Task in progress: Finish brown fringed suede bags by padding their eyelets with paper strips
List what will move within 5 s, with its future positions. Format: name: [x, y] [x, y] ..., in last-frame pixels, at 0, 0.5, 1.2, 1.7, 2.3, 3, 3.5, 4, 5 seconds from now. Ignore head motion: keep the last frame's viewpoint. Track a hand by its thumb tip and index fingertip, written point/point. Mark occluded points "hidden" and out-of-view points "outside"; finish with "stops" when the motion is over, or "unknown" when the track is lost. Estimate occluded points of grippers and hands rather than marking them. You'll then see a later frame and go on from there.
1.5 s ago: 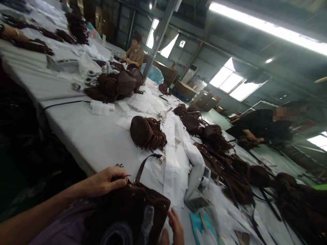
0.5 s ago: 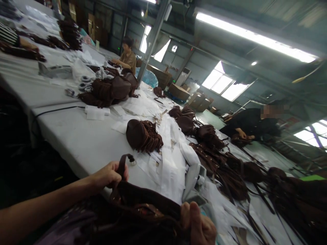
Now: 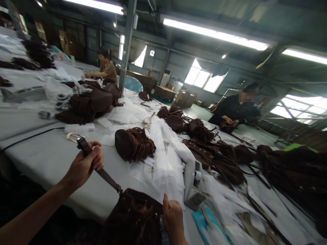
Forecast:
brown suede bag with buckle strap: [135, 221] [137, 225] [144, 227] [145, 219] [145, 216] [143, 209] [140, 213] [139, 218] [140, 239]
translucent white protective sleeve: hidden hidden hidden hidden outside [261, 203] [273, 188] [319, 167] [169, 191]
left hand: [102, 148]/[102, 147] [182, 232]/outside [171, 210]/[165, 220] [173, 217]/[169, 219] [172, 220]/[171, 222] [174, 217]/[173, 218] [173, 219]/[172, 220] [173, 218]/[171, 221] [163, 195]/[158, 198]
right hand: [167, 197]/[161, 196] [165, 197]/[162, 205] outside/[214, 239] [217, 239]/[213, 244] outside [246, 190]/[246, 197] [275, 193]/[266, 193] [304, 176]/[290, 178] [175, 199]/[176, 184]

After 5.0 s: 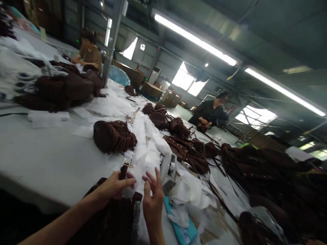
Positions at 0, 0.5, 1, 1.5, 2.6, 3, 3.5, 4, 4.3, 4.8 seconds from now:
brown suede bag with buckle strap: [111, 216] [99, 222] [104, 221] [102, 218] [95, 220] [94, 220] [96, 222] [96, 222] [94, 223] [97, 220]
translucent white protective sleeve: [143, 176] [131, 193] [133, 184] [136, 175] [129, 178] [124, 177] [124, 178] [127, 177] [120, 183] [122, 178]
left hand: [137, 179]/[133, 182] [136, 183]/[131, 186] [125, 173]/[123, 179] [121, 184]/[127, 185] [116, 196]/[112, 196] [115, 187]/[111, 197] [112, 190]/[113, 197] [115, 185]/[114, 191] [116, 189]/[114, 197] [112, 187]/[109, 194]
right hand: [148, 182]/[151, 170] [129, 194]/[125, 203] unknown

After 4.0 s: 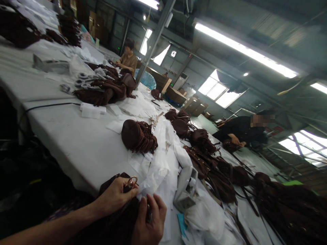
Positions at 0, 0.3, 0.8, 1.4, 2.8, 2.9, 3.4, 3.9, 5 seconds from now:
brown suede bag with buckle strap: [120, 219] [119, 220] [122, 218] [121, 217] [120, 217] [120, 217] [120, 210] [118, 209] [119, 204]
translucent white protective sleeve: [150, 182] [143, 187] [147, 183] [153, 187] [147, 187] [146, 187] [161, 177] [155, 182] [176, 177]
left hand: [139, 188]/[137, 194] [141, 192]/[138, 200] [137, 189]/[134, 195] [141, 183]/[136, 191] [138, 191]/[141, 186] [139, 190]/[142, 184] [142, 183]/[155, 172] [139, 195]/[152, 164] [141, 179]/[140, 178]
right hand: [144, 199]/[149, 194] [142, 199]/[140, 194] [158, 202]/[149, 203] [157, 198]/[152, 196] [152, 196]/[143, 196] [151, 196]/[142, 195] [163, 180]/[155, 185] [154, 185]/[148, 188] [147, 179]/[139, 179]

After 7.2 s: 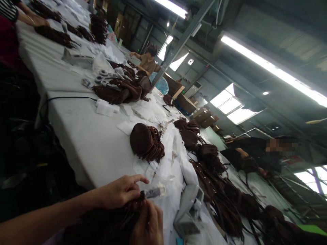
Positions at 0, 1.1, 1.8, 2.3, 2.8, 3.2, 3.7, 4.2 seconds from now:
brown suede bag with buckle strap: [117, 225] [114, 223] [112, 220] [110, 216] [111, 218] [112, 225] [115, 225] [118, 219]
translucent white protective sleeve: [161, 190] [154, 184] [147, 172] [140, 185] [172, 207] [176, 211] [165, 219] [164, 201]
left hand: [141, 194]/[150, 185] [138, 192]/[136, 199] [137, 183]/[136, 189] [134, 182]/[131, 187] [135, 181]/[132, 186] [142, 191]/[138, 196] [143, 189]/[136, 192] [132, 176]/[127, 181]
right hand: [144, 204]/[143, 200] [145, 197]/[143, 196] [137, 192]/[133, 191] [144, 195]/[130, 204] [154, 195]/[158, 186] [155, 199]/[153, 188] [153, 194]/[157, 184] [158, 196]/[164, 189]

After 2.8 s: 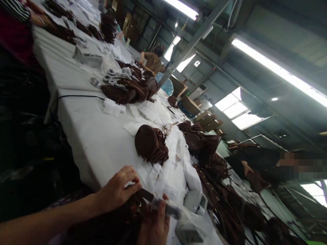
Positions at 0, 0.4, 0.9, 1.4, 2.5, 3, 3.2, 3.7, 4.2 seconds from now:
brown suede bag with buckle strap: [118, 222] [119, 229] [121, 230] [124, 224] [125, 220] [120, 217] [120, 219] [118, 221] [121, 224]
translucent white protective sleeve: [179, 216] [184, 221] [171, 228] [170, 208] [162, 197] [150, 193] [154, 192] [157, 194] [155, 198]
left hand: [142, 186]/[139, 191] [149, 197]/[144, 202] [149, 194]/[142, 197] [138, 180]/[133, 184] [134, 178]/[135, 177] [132, 183]/[137, 184] [137, 185]/[134, 186] [137, 184]/[132, 189] [130, 185]/[127, 190]
right hand: [161, 202]/[164, 192] [162, 205]/[158, 194] [160, 201]/[163, 189] [164, 202]/[169, 195] [170, 197]/[164, 191] [155, 186]/[150, 186] [157, 189]/[158, 186] unknown

